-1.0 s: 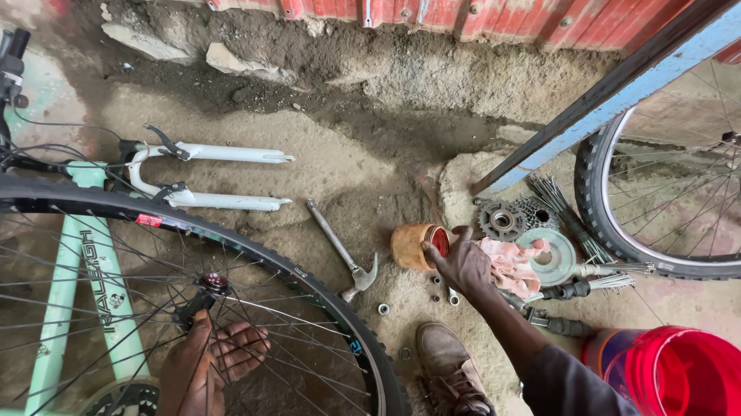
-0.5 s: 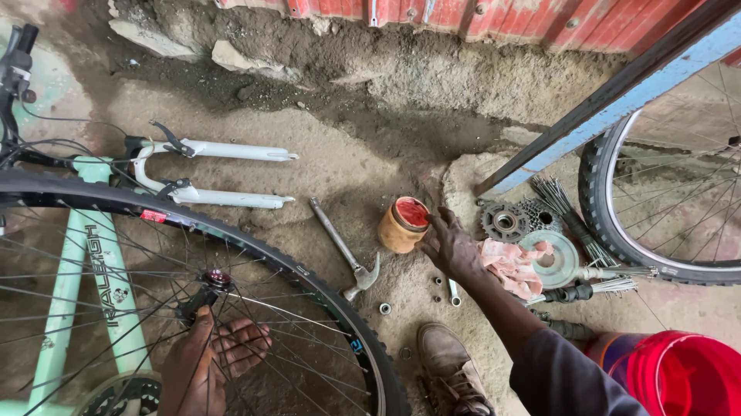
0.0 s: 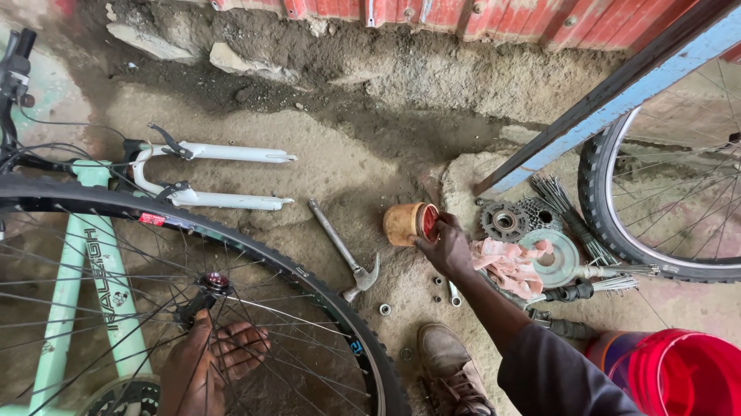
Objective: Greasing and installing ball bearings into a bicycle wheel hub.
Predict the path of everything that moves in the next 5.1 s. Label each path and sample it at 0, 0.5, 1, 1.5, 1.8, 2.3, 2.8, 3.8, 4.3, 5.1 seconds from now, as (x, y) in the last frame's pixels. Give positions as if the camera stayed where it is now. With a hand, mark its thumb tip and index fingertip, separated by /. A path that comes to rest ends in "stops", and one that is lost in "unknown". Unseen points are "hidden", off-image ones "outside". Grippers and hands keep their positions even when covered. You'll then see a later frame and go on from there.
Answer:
bicycle wheel with black knobby tire and red rim sticker: (200, 299) (197, 297) (197, 297) (198, 300) (197, 302) (199, 301) (202, 301) outside outside outside
orange jar of red grease: (410, 224) (414, 239) (418, 237) (423, 234) (424, 231) (419, 237) (390, 232) stops
left hand: (199, 315)/(243, 326) (196, 314)/(241, 325) (195, 314)/(242, 325) (194, 318)/(241, 329) (192, 320)/(241, 330) (196, 319)/(242, 328) (198, 316)/(243, 327) outside outside outside
right hand: (411, 238)/(429, 232) (428, 261)/(436, 243) (430, 259)/(439, 234) (423, 260)/(442, 248) (425, 257)/(439, 245) (422, 268)/(437, 241) (413, 258)/(413, 227) unknown

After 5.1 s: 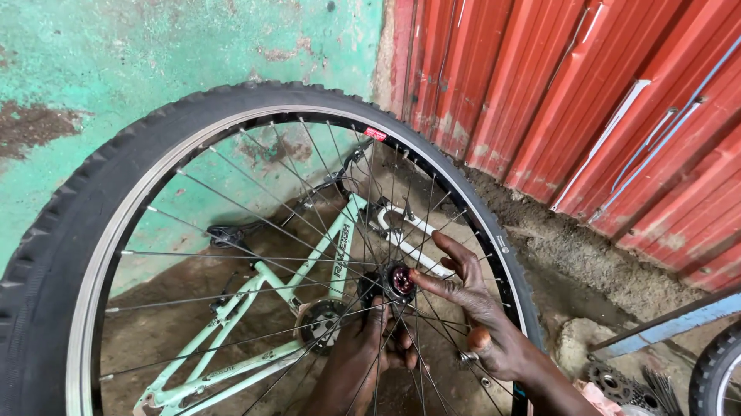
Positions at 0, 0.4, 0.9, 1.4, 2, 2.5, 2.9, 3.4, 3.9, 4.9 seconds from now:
right hand: (481, 333)/(407, 281) (470, 340)/(408, 285) (447, 357)/(426, 288) (451, 355)/(412, 296) (455, 339)/(414, 285) (471, 328)/(411, 303) (475, 335)/(400, 285) (489, 336)/(401, 301) (459, 346)/(404, 279) (445, 352)/(397, 291)

